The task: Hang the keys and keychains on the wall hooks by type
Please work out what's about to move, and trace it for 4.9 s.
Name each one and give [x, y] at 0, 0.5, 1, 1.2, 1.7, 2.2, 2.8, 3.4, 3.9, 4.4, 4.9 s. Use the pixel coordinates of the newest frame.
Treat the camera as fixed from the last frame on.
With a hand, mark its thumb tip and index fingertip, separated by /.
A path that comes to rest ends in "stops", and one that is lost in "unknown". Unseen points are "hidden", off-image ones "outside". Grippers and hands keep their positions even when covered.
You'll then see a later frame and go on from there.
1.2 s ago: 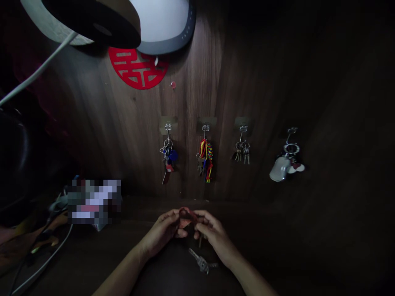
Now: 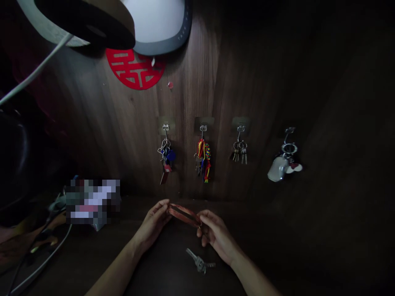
brown leather strap keychain: [184, 215] [182, 214] [174, 197] [172, 190] [186, 169] [203, 155] [201, 162] [200, 157] stops
large silver keys on a ring: [199, 262] [199, 262] [199, 262] [199, 262] [199, 262] [199, 262] [199, 262] [199, 262] [199, 262] [203, 267] [188, 240]
left hand: [168, 206]/[168, 202] [170, 201]/[168, 196] [169, 183]/[167, 180] [165, 173]/[166, 170] [183, 150]/[180, 144] [209, 139]/[206, 132] [208, 144]/[205, 139] [193, 181]/[193, 177] [189, 226]/[192, 227] [207, 282]/[210, 267] [192, 224]/[188, 232]
right hand: [200, 216]/[201, 218] [199, 219]/[198, 219] [200, 218]/[199, 220] [202, 216]/[201, 218] [204, 216]/[203, 217] [204, 217]/[203, 218] [204, 218]/[202, 219] [204, 219]/[202, 219] [205, 217]/[203, 218] [209, 212]/[209, 213] [205, 214]/[204, 217]

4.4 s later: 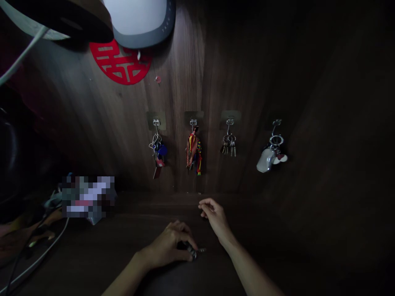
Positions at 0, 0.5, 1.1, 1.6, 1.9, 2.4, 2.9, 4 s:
large silver keys on a ring: [194, 252] [180, 229] [182, 224] [187, 218] [188, 222] [188, 222] [187, 223] [231, 144]
left hand: [196, 265]/[200, 252] [183, 214]/[180, 222] [180, 213]/[179, 220] [183, 216]/[183, 212] [186, 219]/[183, 220] [186, 218]/[183, 223] [187, 218]/[183, 223] [189, 225]/[189, 230]
right hand: [200, 203]/[200, 204] [196, 205]/[196, 208] [187, 216]/[186, 218] [188, 211]/[189, 217] [187, 213]/[188, 219] [190, 215]/[189, 214] [190, 219]/[187, 219] [234, 132]/[238, 130]

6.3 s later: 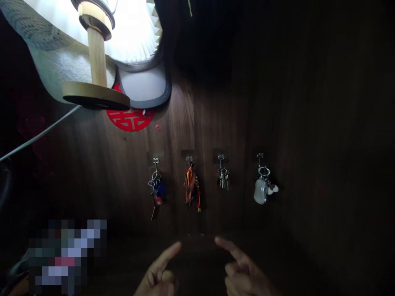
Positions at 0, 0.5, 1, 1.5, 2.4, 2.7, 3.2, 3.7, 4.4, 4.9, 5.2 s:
brown leather strap keychain: [189, 185] [189, 185] [189, 185] [189, 185] [189, 185] [189, 185] [189, 185] [188, 185] [182, 174] [167, 258] [178, 258]
key bunch with blue fobs and red tag: [157, 191] [157, 191] [157, 186] [156, 182] [151, 178] [146, 187] [141, 266] stops
multicolored braided cord keychain: [196, 190] [196, 190] [196, 190] [196, 190] [196, 190] [196, 190] [196, 190] [187, 197] [185, 184] [155, 278] [191, 258]
right hand: [230, 278]/[218, 246] [223, 240]/[212, 212] [186, 291]/[178, 295] unknown

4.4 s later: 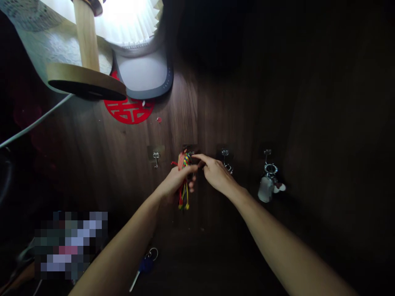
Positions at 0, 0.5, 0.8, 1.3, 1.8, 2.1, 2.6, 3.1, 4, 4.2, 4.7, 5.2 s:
brown leather strap keychain: [183, 170] [167, 252] [168, 255] [170, 259] [171, 262] stops
large silver keys on a ring: [227, 175] [227, 175] [229, 178] [229, 173] [225, 166] [220, 170] [225, 164] [193, 274] hidden hidden [197, 276] [197, 276]
multicolored braided cord keychain: [186, 181] [154, 274] [191, 255] stops
small keys with yellow tag: [228, 169] [228, 169] [226, 177] [229, 173] [230, 166] [227, 169] [234, 160] [205, 271] [206, 273] stops
keychain with gray pouch and white charm: [269, 185] [269, 185] [269, 185] [269, 185] [269, 185] [269, 185] [269, 185] [268, 185] [268, 181] [266, 182] [271, 177] [233, 251]
left hand: [198, 172]/[195, 178] [179, 240]/[177, 227] [227, 175]/[219, 170] [251, 174]/[241, 175] [246, 169]/[242, 172] [243, 171]/[241, 172] [251, 161]/[245, 167] [211, 264]/[210, 254] [298, 174]/[291, 179] [297, 177]/[287, 179] [298, 162]/[292, 171] [250, 254]/[248, 249]
right hand: [207, 167]/[192, 157] [233, 173]/[230, 170] [234, 174]/[227, 171] [248, 167]/[234, 157] [245, 164]/[230, 156] [246, 164]/[231, 156] [248, 166]/[232, 155] [298, 179]/[291, 169] [300, 167]/[286, 160] [289, 157]/[274, 153] [302, 149]/[274, 153] [287, 189]/[269, 183]

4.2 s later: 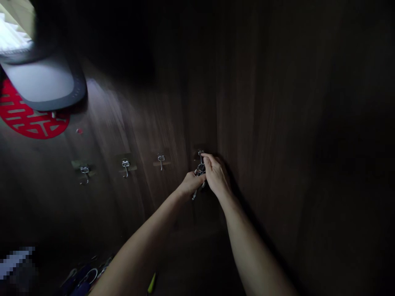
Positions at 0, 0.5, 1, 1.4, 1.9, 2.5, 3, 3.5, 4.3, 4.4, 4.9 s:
key bunch with blue fobs and red tag: [83, 278] [83, 278] [83, 278] [83, 278] [83, 278] [83, 278] [83, 278] [83, 278] [33, 294] [29, 292] outside
multicolored braided cord keychain: [109, 273] [109, 273] [109, 273] [109, 273] [109, 273] [109, 273] [109, 273] [109, 273] outside outside outside
keychain with gray pouch and white charm: [199, 181] [196, 177] [173, 253] outside stops
left hand: [214, 175]/[209, 177] [209, 162]/[207, 170] [178, 255]/[179, 250] [136, 259]/[141, 246] [20, 274]/outside [14, 281]/outside [27, 285]/outside outside/[102, 271] [77, 294]/outside [70, 285]/[74, 293] [66, 286]/[80, 276]
right hand: [206, 157]/[200, 154] [210, 150]/[199, 154] [200, 188]/[193, 183] [160, 231]/[158, 223] [159, 227]/[148, 267] [162, 234]/[158, 270] [162, 236]/[159, 268] [133, 273]/[131, 253] [143, 254]/[141, 254] [143, 251]/[139, 241] [144, 248]/[141, 249]

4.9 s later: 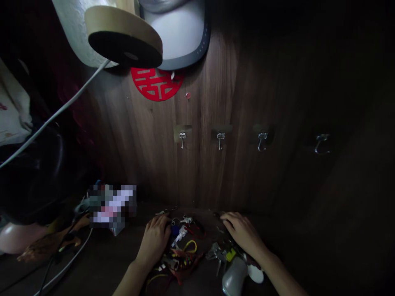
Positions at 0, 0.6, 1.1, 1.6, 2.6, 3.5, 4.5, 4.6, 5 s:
key bunch with blue fobs and red tag: [173, 233] [173, 233] [173, 233] [173, 233] [173, 233] [173, 233] [173, 233] [173, 233] [162, 243]
single blue key fob: hidden hidden [173, 224] [192, 238] [229, 205] [259, 165] stops
left hand: [168, 225]/[174, 222] [162, 230]/[169, 223] [171, 221]/[171, 221] [191, 233]/[188, 236] [193, 242]/[194, 247] [191, 247]/[197, 255] [191, 245]/[198, 251] [187, 238]/[192, 241] [156, 223]/[160, 222]
right hand: [225, 221]/[219, 220] [222, 220]/[218, 222] [210, 227]/[205, 230] [200, 235]/[193, 234] [235, 195]/[234, 198] [266, 160]/[263, 163] [233, 217]/[229, 220] [228, 222]/[225, 226] [222, 232]/[220, 237]

